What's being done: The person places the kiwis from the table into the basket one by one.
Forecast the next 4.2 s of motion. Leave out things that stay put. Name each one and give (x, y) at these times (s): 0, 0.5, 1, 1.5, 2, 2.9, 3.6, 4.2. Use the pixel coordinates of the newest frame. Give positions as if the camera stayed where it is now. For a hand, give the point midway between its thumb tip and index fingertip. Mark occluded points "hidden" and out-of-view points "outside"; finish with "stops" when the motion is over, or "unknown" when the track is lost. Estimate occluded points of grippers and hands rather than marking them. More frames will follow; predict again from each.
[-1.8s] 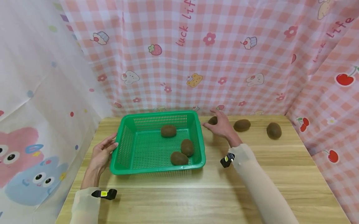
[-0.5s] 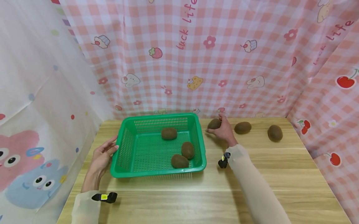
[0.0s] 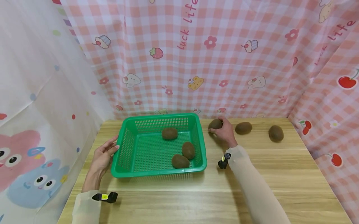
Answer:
brown kiwi: (215, 125) (215, 125) (214, 125) (212, 124) (210, 124) (208, 122) (199, 121) (188, 123)
right hand: (212, 123) (212, 123) (210, 123) (209, 122) (207, 122) (205, 120) (196, 119) (185, 122)

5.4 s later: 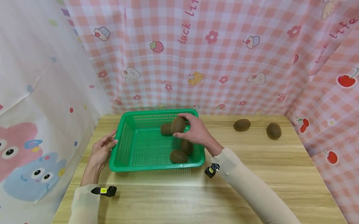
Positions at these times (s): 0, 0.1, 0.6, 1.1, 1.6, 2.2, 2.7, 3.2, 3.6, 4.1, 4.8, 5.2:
brown kiwi: (178, 126) (178, 126) (165, 143) stops
right hand: (175, 124) (175, 124) (176, 122) (184, 119) (194, 117) (210, 117) (218, 116) (227, 118) (234, 118) stops

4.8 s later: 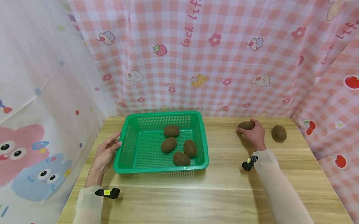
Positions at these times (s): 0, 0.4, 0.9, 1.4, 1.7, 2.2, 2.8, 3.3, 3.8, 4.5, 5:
brown kiwi: (246, 126) (244, 125) (241, 124) (234, 123) (231, 122) (224, 120) (215, 117) (204, 116) (195, 116) (189, 116) (184, 134)
right hand: (242, 123) (240, 122) (236, 121) (230, 120) (227, 119) (219, 118) (211, 115) (200, 114) (191, 115) (185, 115) (184, 117)

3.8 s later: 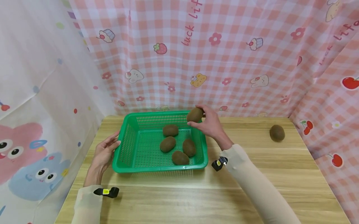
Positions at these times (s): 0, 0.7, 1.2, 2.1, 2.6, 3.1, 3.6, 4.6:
brown kiwi: (195, 115) (189, 115) (183, 133) stops
right hand: (191, 114) (184, 114) (183, 116) (202, 115) (210, 116) (219, 116) (228, 117) (248, 118)

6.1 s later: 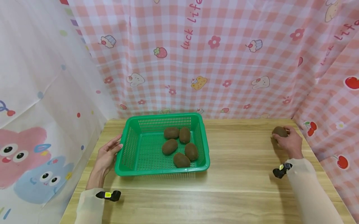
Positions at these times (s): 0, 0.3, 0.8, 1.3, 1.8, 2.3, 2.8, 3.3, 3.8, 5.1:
brown kiwi: (280, 133) (279, 132) (276, 128) (266, 126) (255, 124) (247, 124) (238, 124) (229, 123) (221, 123) (190, 121)
right hand: (274, 130) (274, 129) (270, 125) (259, 123) (249, 122) (241, 122) (233, 121) (225, 121) (216, 121) (186, 119)

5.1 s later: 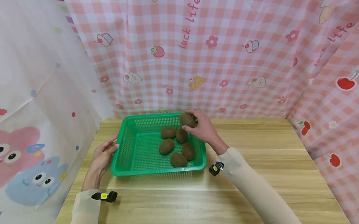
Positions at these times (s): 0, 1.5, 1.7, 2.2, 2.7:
brown kiwi: (187, 121) (156, 127) (155, 128) (154, 130) (155, 137)
right hand: (183, 118) (153, 126) (153, 126) (151, 125) (155, 122)

